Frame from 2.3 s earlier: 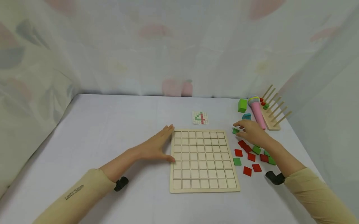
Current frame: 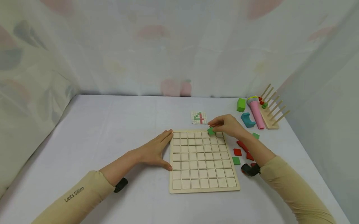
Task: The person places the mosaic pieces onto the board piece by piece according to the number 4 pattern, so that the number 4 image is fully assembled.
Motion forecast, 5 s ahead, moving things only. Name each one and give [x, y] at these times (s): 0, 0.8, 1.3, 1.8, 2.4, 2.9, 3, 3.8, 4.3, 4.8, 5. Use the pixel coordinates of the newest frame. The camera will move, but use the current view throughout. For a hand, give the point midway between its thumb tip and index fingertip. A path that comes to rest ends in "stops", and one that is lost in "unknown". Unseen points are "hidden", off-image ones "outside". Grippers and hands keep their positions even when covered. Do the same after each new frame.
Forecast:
right hand: [207, 127] [203, 131] [201, 132] [201, 132] [200, 133] [200, 133] [201, 132] [227, 147] [233, 159] stops

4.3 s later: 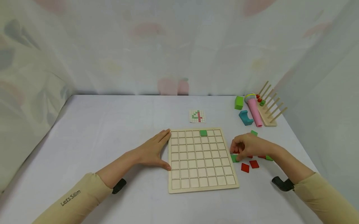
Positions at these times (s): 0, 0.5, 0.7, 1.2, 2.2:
green square mosaic tile: [234, 158] [235, 158] [235, 157] [234, 155] [211, 129]
right hand: [231, 158] [231, 160] [232, 159] [233, 155] [207, 129]

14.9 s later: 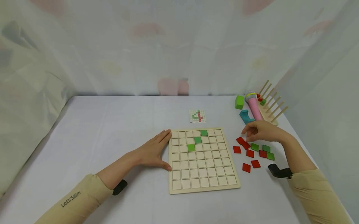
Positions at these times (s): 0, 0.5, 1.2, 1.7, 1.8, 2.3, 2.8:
lime green square mosaic tile: [255, 147] [255, 147] [254, 146] [254, 146] [253, 145] [250, 138] [234, 132]
right hand: [242, 139] [250, 145] [250, 148] [250, 147] [250, 146] [247, 138] [231, 132]

